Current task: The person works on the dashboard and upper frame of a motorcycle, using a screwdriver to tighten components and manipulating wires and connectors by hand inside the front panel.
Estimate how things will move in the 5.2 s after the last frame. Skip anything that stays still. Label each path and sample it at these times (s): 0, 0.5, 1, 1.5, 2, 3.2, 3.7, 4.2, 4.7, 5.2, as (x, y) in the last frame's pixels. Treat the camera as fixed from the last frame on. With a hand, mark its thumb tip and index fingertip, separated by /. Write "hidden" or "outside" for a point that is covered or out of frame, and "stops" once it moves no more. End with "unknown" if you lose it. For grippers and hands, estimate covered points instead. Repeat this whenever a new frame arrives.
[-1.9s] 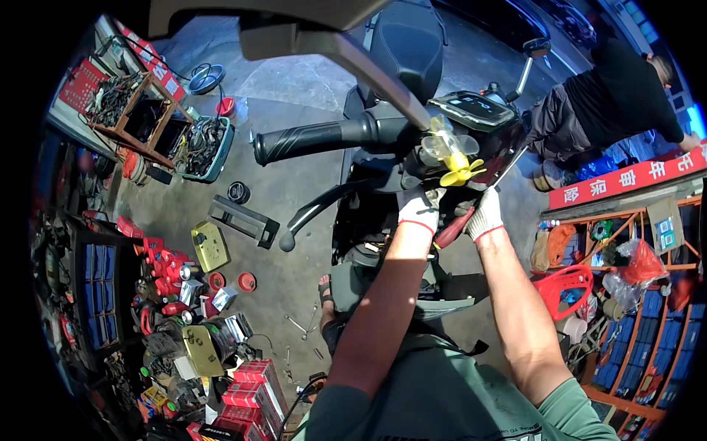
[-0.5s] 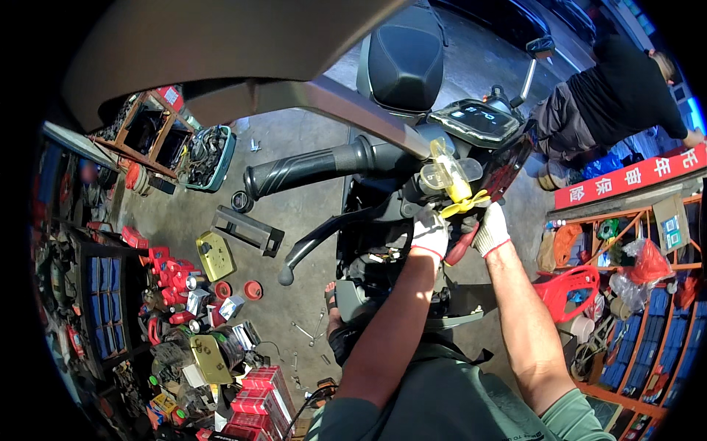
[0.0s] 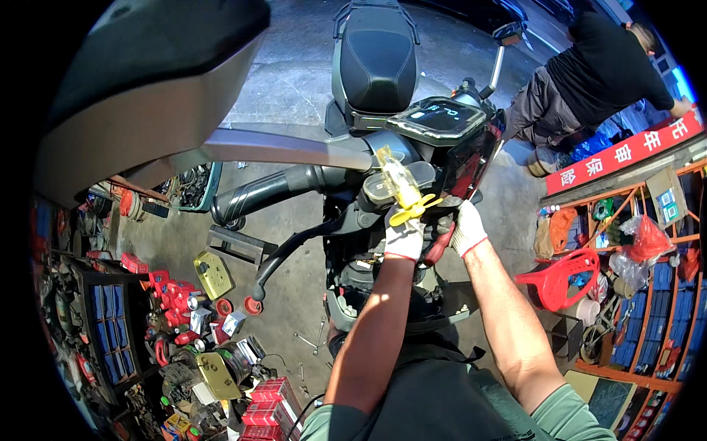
red-handled long screwdriver: (458, 215) (457, 212) (453, 215) (455, 210) (453, 211) (510, 271) (493, 321) (470, 321) stops
left hand: (418, 210)/(415, 206) (402, 206)/(412, 198) (412, 211)/(414, 200) (374, 190)/(392, 186) (371, 181)/(390, 185) (393, 197)/(393, 192) (387, 186)/(387, 180) (406, 191)/(408, 184) (420, 205)/(414, 187) (414, 197)/(411, 182)
right hand: (452, 194)/(447, 200) (448, 199)/(444, 207) (447, 192)/(441, 205) (449, 187)/(444, 192) (451, 183)/(447, 193) (509, 249)/(504, 248) (492, 313)/(486, 309) (468, 314)/(460, 311) stops

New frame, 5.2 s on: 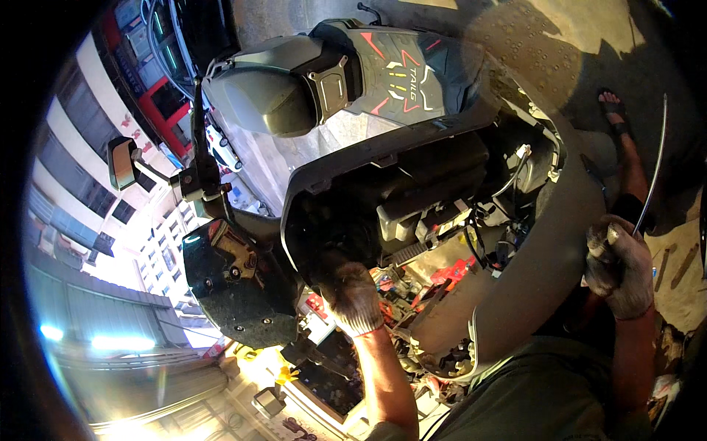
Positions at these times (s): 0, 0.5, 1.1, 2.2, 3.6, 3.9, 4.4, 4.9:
red-handled long screwdriver: (630, 240) (637, 260) (628, 271) (618, 265) (344, 262) (335, 261) (340, 262) (345, 254)
left hand: (319, 286)/(312, 269) (316, 289)/(316, 259) (306, 298)/(312, 264) (311, 297)/(314, 261) (328, 274)/(321, 269) (336, 278)/(322, 268) (338, 278)/(329, 263) (340, 295)/(335, 283)
right hand: (617, 225)/(602, 238) (624, 238)/(600, 242) (614, 256)/(596, 251) (600, 249)/(584, 248) (311, 239)/(328, 255) (308, 243)/(315, 249) (312, 244)/(319, 250) (318, 235)/(327, 250)

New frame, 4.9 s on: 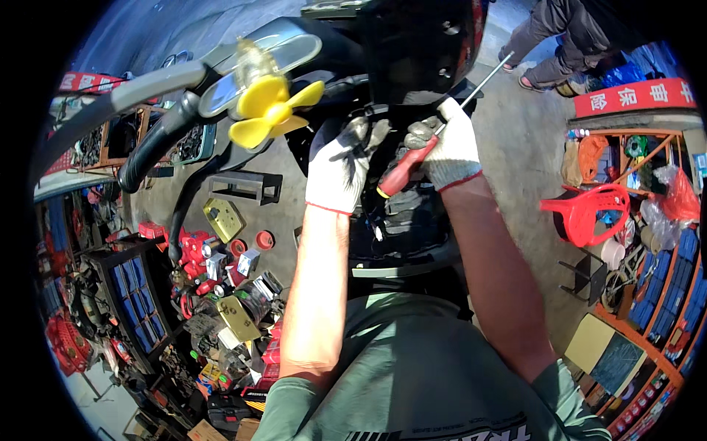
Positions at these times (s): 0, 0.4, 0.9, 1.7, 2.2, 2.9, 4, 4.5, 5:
red-handled long screwdriver: (441, 129) (437, 124) (439, 124) (443, 125) (443, 123) (439, 121) (447, 120) (453, 112) (442, 118)
left hand: (356, 128)/(357, 114) (346, 127)/(346, 112) (353, 128)/(355, 115) (360, 119)/(357, 109) (357, 114)/(358, 104) (336, 97)/(351, 91) (367, 102)/(360, 84) (329, 80)/(350, 71) (317, 80)/(348, 72)
right hand: (431, 97)/(429, 109) (428, 93)/(429, 111) (428, 93)/(426, 108) (436, 90)/(427, 104) (438, 92)/(424, 97) (439, 91)/(424, 98) (441, 88)/(425, 95) (444, 84)/(440, 98) (430, 83)/(418, 91)

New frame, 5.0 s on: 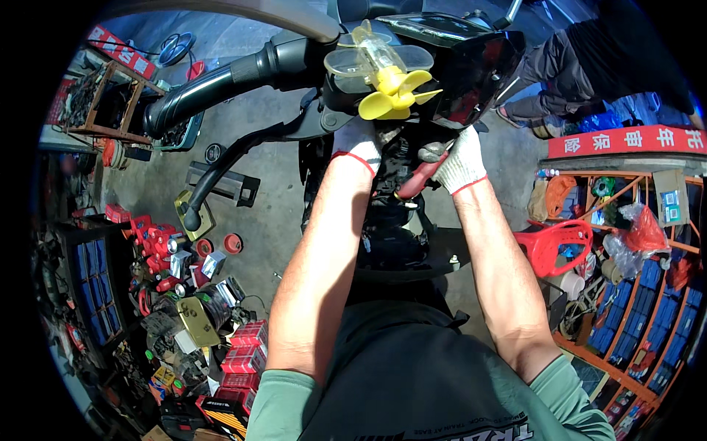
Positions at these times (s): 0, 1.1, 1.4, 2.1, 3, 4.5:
left hand: (354, 87)/(381, 87) (369, 100)/(380, 99) (359, 102)/(372, 104) (364, 110)/(366, 103) (364, 116)/(372, 112) (375, 124)/(368, 111)
right hand: (449, 112)/(438, 118) (442, 118)/(441, 125) (436, 106)/(431, 110) (435, 115)/(429, 115) (448, 96)/(443, 100) (448, 106)/(442, 116)

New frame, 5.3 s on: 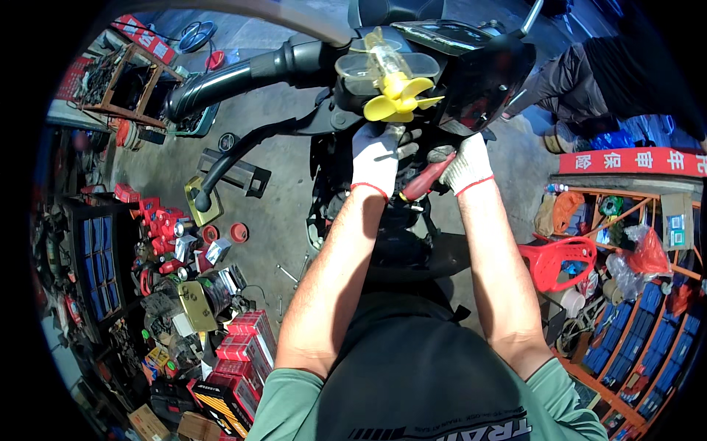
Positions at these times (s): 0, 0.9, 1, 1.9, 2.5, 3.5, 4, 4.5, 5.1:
red-handled long screwdriver: (461, 149) (457, 150) (467, 151) (423, 230) (409, 222) (382, 232) (353, 223) (422, 156) (427, 133)
left hand: (399, 121)/(399, 113) (353, 126)/(367, 122) (363, 121)/(378, 118) (354, 86)/(372, 91) unknown
right hand: (453, 110)/(438, 115) (450, 115)/(439, 113) (459, 119)/(449, 116) (427, 217)/(416, 214) (425, 213)/(417, 197) (399, 237)/(377, 224) (366, 230)/(350, 214) (443, 142)/(428, 128) (439, 123)/(429, 115)

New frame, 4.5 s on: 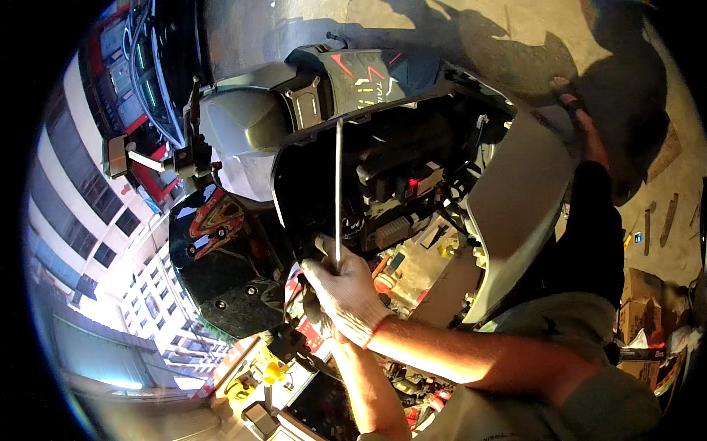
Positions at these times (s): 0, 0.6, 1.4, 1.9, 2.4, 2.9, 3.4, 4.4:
red-handled long screwdriver: (337, 254) (318, 234) (321, 236) (316, 234) (318, 235) (332, 226) (345, 208) (330, 227)
left hand: (300, 281)/(309, 260) (305, 272)/(317, 251) (282, 187)/(255, 158) (279, 184)/(269, 163) (278, 186)/(267, 165) (330, 327)/(316, 308) (326, 264)/(318, 245) (311, 246)/(315, 221)
right hand: (307, 261)/(309, 244) (295, 253)/(299, 236) (293, 247)/(293, 228) (292, 247)/(294, 232) (291, 247)/(290, 235) (301, 231)/(311, 232) (328, 213)/(330, 208) (301, 219)/(309, 223)

